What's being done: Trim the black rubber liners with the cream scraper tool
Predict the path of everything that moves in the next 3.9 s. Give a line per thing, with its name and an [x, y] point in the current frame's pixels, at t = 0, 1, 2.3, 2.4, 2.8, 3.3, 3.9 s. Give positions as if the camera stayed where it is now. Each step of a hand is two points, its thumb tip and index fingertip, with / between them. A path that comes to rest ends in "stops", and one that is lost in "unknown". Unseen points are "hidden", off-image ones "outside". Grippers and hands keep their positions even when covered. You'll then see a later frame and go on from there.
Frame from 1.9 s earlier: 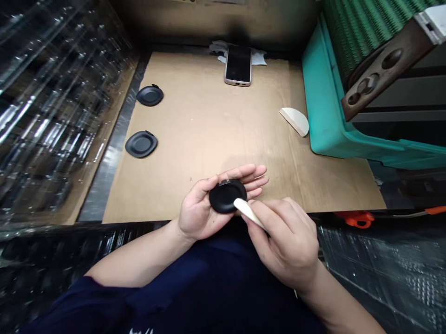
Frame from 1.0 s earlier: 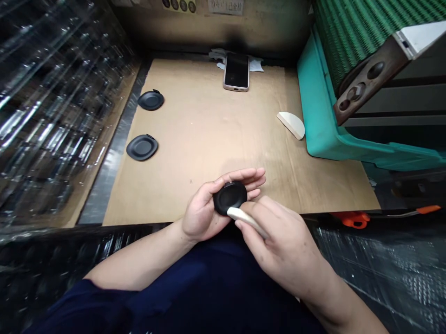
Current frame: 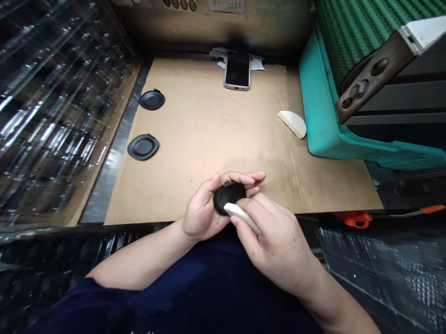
cream half-round scraper tool: [242, 216] [232, 219] [241, 210] [242, 209] [238, 228] [256, 192] [284, 178]
left hand: [219, 172]/[251, 183] [205, 163]/[248, 180] [223, 175]/[250, 179] [224, 175]/[252, 177] [222, 172]/[257, 179] [225, 174]/[253, 173] [218, 175]/[252, 170]
right hand: [241, 215]/[234, 214] [238, 222]/[226, 213] [248, 213]/[242, 204] [246, 212]/[240, 203] [240, 228]/[230, 225] [258, 195]/[254, 184] [278, 172]/[280, 168]

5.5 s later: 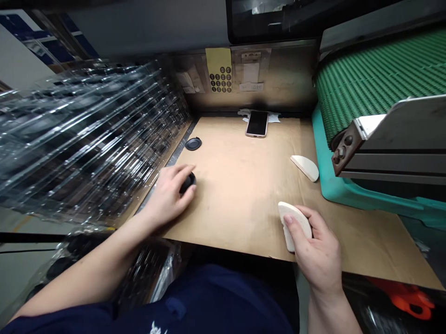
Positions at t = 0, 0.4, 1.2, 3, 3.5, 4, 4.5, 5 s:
cream half-round scraper tool: [294, 223] [294, 223] [303, 220] hidden [285, 229] [251, 227] [241, 221] [237, 237]
black oval rubber liner: [187, 183] [183, 176] [178, 178] stops
black oval rubber liner: hidden hidden outside hidden [248, 210] [227, 215] stops
left hand: [194, 188]/[197, 169] [189, 180]/[187, 162] [199, 173]/[195, 152] unknown
right hand: [287, 217]/[290, 212] [288, 216]/[290, 212] [306, 217]/[307, 211] unknown

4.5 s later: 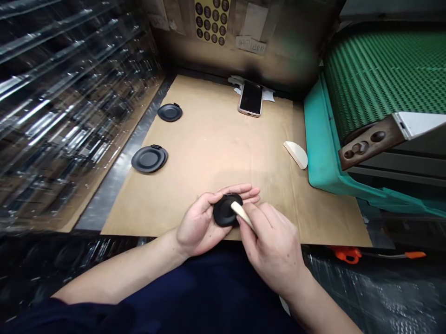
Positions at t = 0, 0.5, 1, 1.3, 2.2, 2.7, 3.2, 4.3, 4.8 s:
cream half-round scraper tool: [242, 213] [238, 231] [243, 231] [247, 219] [241, 214] [233, 220] [231, 222] [230, 231] [253, 225]
left hand: [222, 193]/[250, 187] [221, 194]/[249, 193] [228, 195]/[256, 196] [228, 194]/[253, 195] [218, 182]/[253, 201] [216, 180]/[252, 199] [216, 181]/[252, 200] [220, 187]/[246, 195] [226, 190]/[250, 192]
right hand: [243, 219]/[236, 212] [238, 227]/[234, 222] [243, 228]/[237, 221] [244, 221]/[239, 213] [238, 222]/[233, 209] [236, 223]/[229, 211] [236, 229]/[227, 218] [232, 233]/[227, 220] [247, 230]/[244, 219]

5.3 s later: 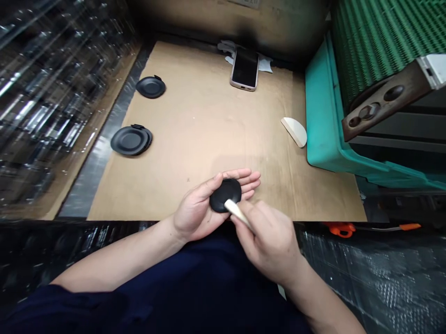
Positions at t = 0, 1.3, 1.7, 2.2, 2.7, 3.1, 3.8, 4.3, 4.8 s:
cream half-round scraper tool: [238, 212] [243, 200] [235, 192] [241, 192] [234, 190] [234, 189] [266, 195] [247, 198] [225, 228]
left hand: [222, 171]/[249, 173] [211, 166]/[248, 171] [223, 172]/[250, 176] [229, 172]/[252, 179] [232, 172]/[255, 179] [230, 171]/[254, 179] [219, 164]/[254, 174] [225, 175]/[254, 173] [221, 173]/[251, 172]
right hand: [240, 211]/[235, 199] [249, 205]/[244, 195] [245, 197]/[238, 188] [249, 197]/[241, 187] [248, 195]/[241, 186] [247, 197]/[241, 186] [266, 197]/[264, 187] [251, 204]/[244, 194] [234, 229]/[226, 219]

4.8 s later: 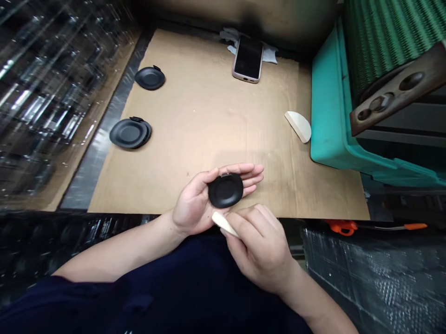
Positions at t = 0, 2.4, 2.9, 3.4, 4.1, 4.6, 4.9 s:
cream half-round scraper tool: [224, 224] hidden hidden [281, 191] [285, 194] [281, 193] [281, 189]
black oval rubber liner: [225, 189] [142, 57] [142, 59] [143, 60] [145, 61] [146, 68] hidden
left hand: [221, 168]/[253, 167] [155, 75]/[146, 60] [156, 77]/[146, 64] [176, 74]/[165, 53] [152, 78]/[141, 64] [152, 82]/[142, 70] [193, 63]/[181, 34]

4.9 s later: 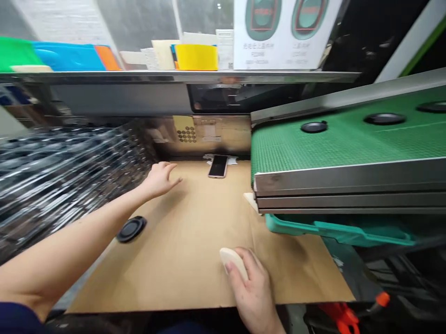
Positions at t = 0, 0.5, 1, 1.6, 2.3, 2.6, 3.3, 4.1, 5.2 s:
cream half-round scraper tool: [233, 263] [232, 261] [234, 260] [236, 264] [189, 287] [191, 276] [168, 289] [178, 269] [192, 289]
black oval rubber liner: [314, 127] [312, 127] [264, 183] [188, 271] [186, 274] [182, 275] [182, 272] [176, 275] [185, 273]
left hand: [183, 178]/[179, 167] [310, 129]/[306, 110] unknown
right hand: [233, 262]/[230, 258] [231, 265]/[231, 258] [233, 266]/[233, 259] [230, 266]/[231, 259] [190, 289]/[189, 282] [188, 283]/[188, 274] [175, 289]/[172, 281] [177, 278]/[177, 269] [196, 283]/[195, 275]

